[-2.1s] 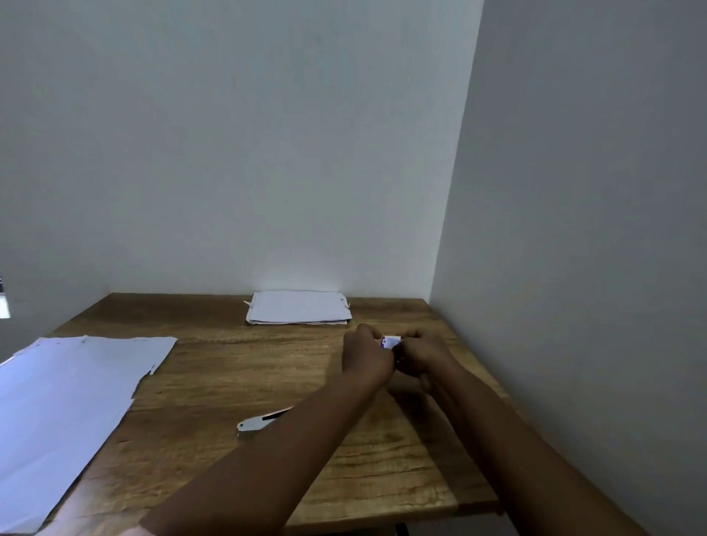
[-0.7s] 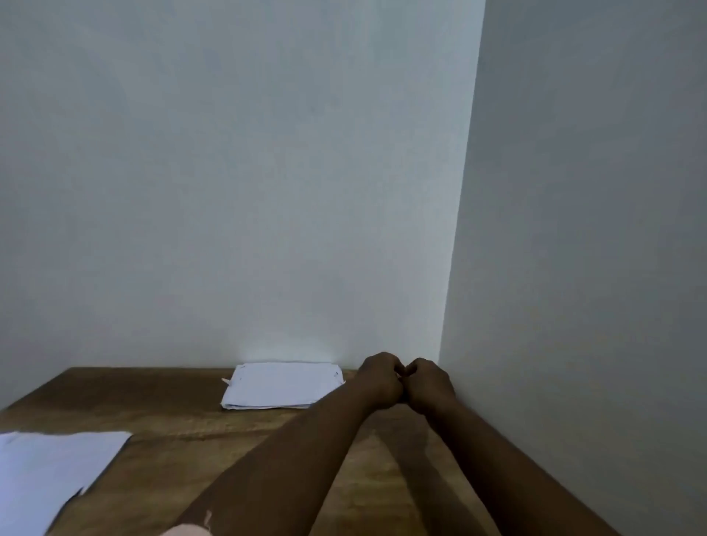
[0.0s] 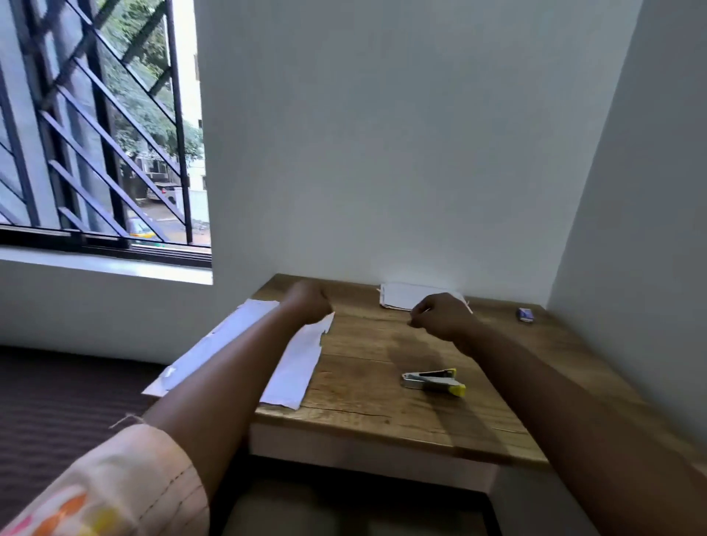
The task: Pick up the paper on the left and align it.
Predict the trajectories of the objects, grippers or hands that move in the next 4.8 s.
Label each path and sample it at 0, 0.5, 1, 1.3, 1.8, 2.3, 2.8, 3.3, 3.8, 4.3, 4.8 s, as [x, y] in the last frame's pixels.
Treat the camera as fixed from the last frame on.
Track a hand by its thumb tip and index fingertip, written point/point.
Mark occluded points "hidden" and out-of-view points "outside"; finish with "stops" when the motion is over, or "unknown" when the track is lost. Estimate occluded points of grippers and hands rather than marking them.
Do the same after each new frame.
white paper sheets with torn edges: [271, 354] [271, 354] [268, 357] [271, 363] [274, 363] [273, 369] [277, 367] [348, 338] [377, 340] [390, 340] [401, 326]
left hand: [325, 309]/[323, 305] [235, 351]/[203, 339] [224, 335]/[216, 320] [224, 344]/[215, 334] [233, 340]/[221, 341] [223, 345]/[216, 336] [236, 350]/[245, 305] [324, 302]/[322, 288] [365, 290]/[358, 278] [369, 287]/[363, 263] [373, 285]/[369, 274]
right hand: [408, 324]/[410, 323] [329, 352]/[329, 345] [294, 350]/[300, 336] [314, 350]/[326, 330] [313, 352]/[321, 337] [314, 355]/[333, 330] [335, 342]/[328, 324] [394, 316]/[394, 298] [434, 308]/[433, 302] [451, 305]/[449, 306] [466, 300]/[462, 290]

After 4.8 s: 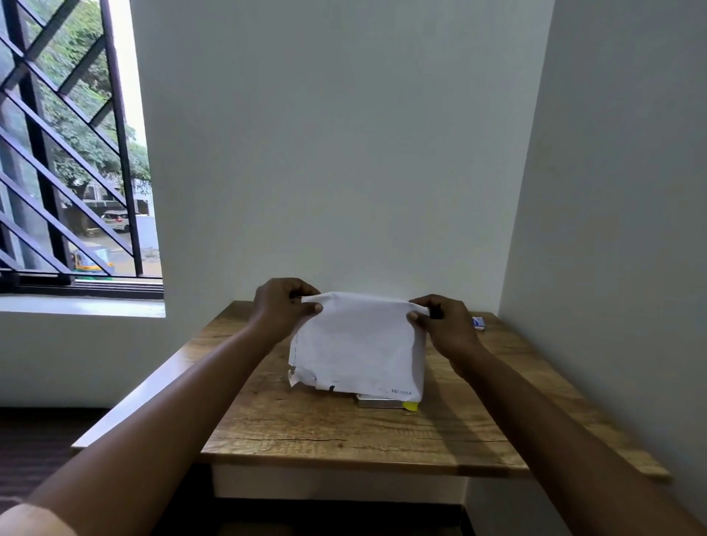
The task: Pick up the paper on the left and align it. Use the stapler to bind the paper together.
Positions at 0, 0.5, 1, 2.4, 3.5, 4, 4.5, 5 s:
white paper sheets with torn edges: [359, 344] [360, 350] [368, 354] [335, 316] [378, 290] [347, 299] [321, 294] [325, 279]
silver and yellow stapler: [387, 403] [387, 403] [387, 403] [387, 403] [387, 403] [387, 403] [389, 390] [386, 366]
left hand: [320, 307]/[316, 296] [323, 302]/[315, 298] [343, 284]/[345, 286] [274, 278]/[276, 279] [311, 324]/[289, 302] [358, 348]/[363, 319] [345, 344]/[343, 308] [345, 340]/[346, 303]
right hand: [411, 314]/[407, 304] [416, 313]/[414, 317] [379, 306]/[383, 301] [491, 323]/[481, 326] [426, 319]/[427, 305] [388, 339]/[390, 322] [400, 396]/[399, 376] [376, 377]/[378, 348]

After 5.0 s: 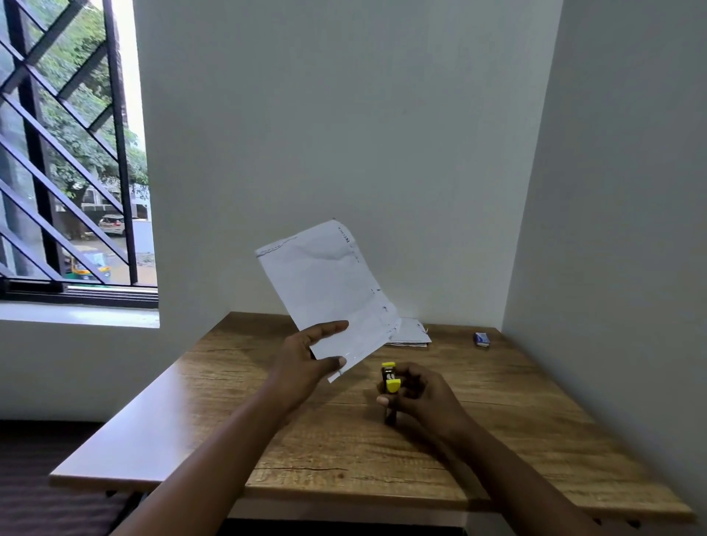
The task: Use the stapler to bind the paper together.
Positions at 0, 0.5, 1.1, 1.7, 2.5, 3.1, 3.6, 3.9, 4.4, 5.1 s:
white paper sheets with torn edges: [328, 296] [332, 304] [361, 323] [357, 299] [382, 298] [391, 301] [388, 314] [394, 338] [379, 337] [363, 324]
silver and yellow stapler: [391, 390] [400, 371] [449, 328] [415, 386] [364, 393] [364, 392] [459, 362] [473, 357] [456, 360] [370, 403]
left hand: [348, 361]/[349, 322] [353, 370]/[355, 328] [313, 360]/[309, 325] [336, 352]/[340, 311] [348, 367]/[363, 312] [345, 371]/[367, 317] [344, 385]/[363, 333] [355, 353]/[361, 362] [329, 327]/[347, 349] [343, 366]/[351, 340]
right hand: [381, 401]/[382, 369] [369, 355]/[372, 359] [425, 330]/[437, 325] [387, 376]/[391, 375] [356, 383]/[347, 369] [351, 379]/[347, 366] [430, 333]/[433, 333] [435, 351]/[447, 344] [422, 336]/[431, 346] [371, 354]/[348, 373]

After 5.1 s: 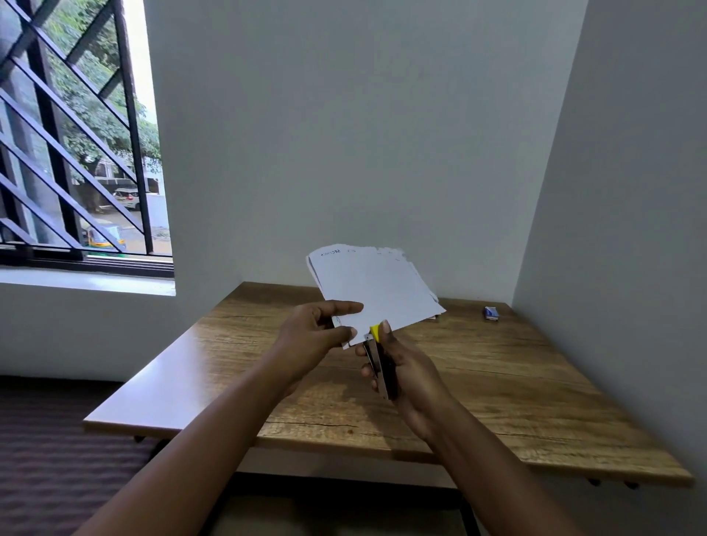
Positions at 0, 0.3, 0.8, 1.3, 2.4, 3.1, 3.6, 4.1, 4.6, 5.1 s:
white paper sheets with torn edges: [373, 290] [381, 288] [384, 285] [397, 297] [400, 305] [354, 299] [385, 295] [391, 300] [397, 301] [401, 330]
silver and yellow stapler: [380, 360] [382, 365] [385, 363] [476, 335] [485, 327] [381, 372] [389, 370] [391, 374] [467, 346] [492, 331]
left hand: [353, 330]/[362, 305] [357, 335]/[366, 308] [363, 335]/[374, 305] [357, 344]/[368, 315] [352, 312]/[359, 324] [356, 332]/[358, 303] [361, 336]/[364, 302] [367, 341]/[371, 309] [357, 347]/[362, 309] [357, 339]/[361, 340]
right hand: [381, 318]/[358, 336] [382, 321]/[358, 345] [387, 325]/[364, 342] [448, 310]/[459, 317] [452, 313]/[469, 314] [392, 326]/[363, 346] [391, 323]/[372, 347] [391, 333]/[376, 351] [456, 305]/[454, 310] [460, 327]/[484, 320]

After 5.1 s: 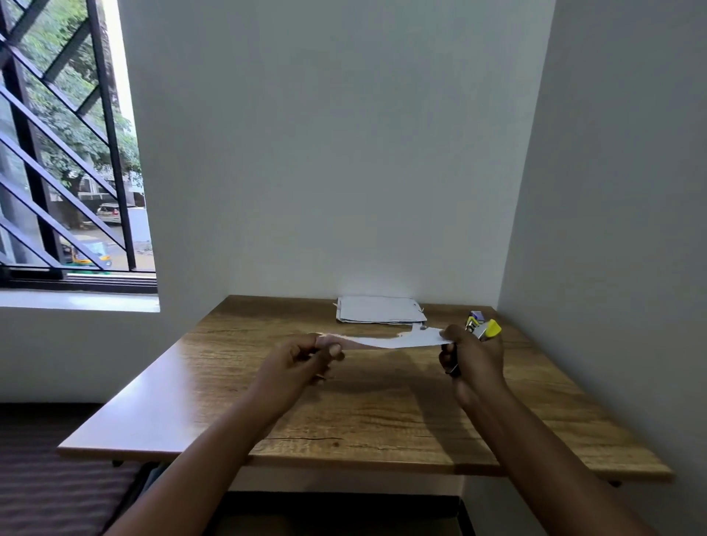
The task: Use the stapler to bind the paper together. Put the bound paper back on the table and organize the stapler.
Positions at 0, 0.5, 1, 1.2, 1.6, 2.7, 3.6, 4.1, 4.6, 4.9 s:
white paper sheets with torn edges: [383, 339] [369, 338] [356, 292] [337, 294] [324, 318] [376, 298] [376, 305] stops
silver and yellow stapler: [475, 336] [461, 337] [374, 378] [354, 382] [346, 390] [346, 396] [346, 396] [346, 396] [361, 392] [388, 359]
left hand: [339, 350]/[344, 351] [324, 333]/[330, 343] [304, 297]/[307, 310] [299, 323]/[305, 302] [306, 329]/[317, 302] [338, 313]/[339, 306] [340, 311]/[341, 312] [323, 371]/[311, 373] [347, 386]/[345, 393] [386, 357]/[385, 352]
right hand: [442, 334]/[465, 326] [429, 328]/[447, 327] [370, 376]/[373, 374] [355, 374]/[357, 370] [337, 389]/[348, 383] [418, 306]/[422, 296] [410, 318]/[412, 303] [353, 365]/[364, 358] [353, 395]/[358, 396] [383, 365]/[383, 365]

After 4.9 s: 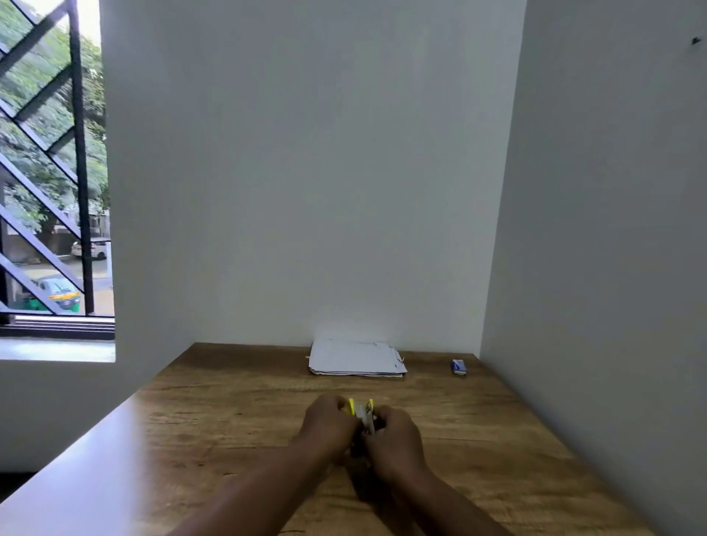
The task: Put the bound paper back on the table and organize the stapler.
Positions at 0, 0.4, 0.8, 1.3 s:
silver and yellow stapler: [363, 420] [425, 380] [450, 363] [447, 364]
left hand: [361, 420]/[360, 413] [433, 394]/[430, 377] [458, 373]/[457, 376] [453, 366]/[452, 375]
right hand: [357, 431]/[357, 431] [428, 402]/[427, 381] [457, 377]/[451, 371] [461, 365]/[452, 369]

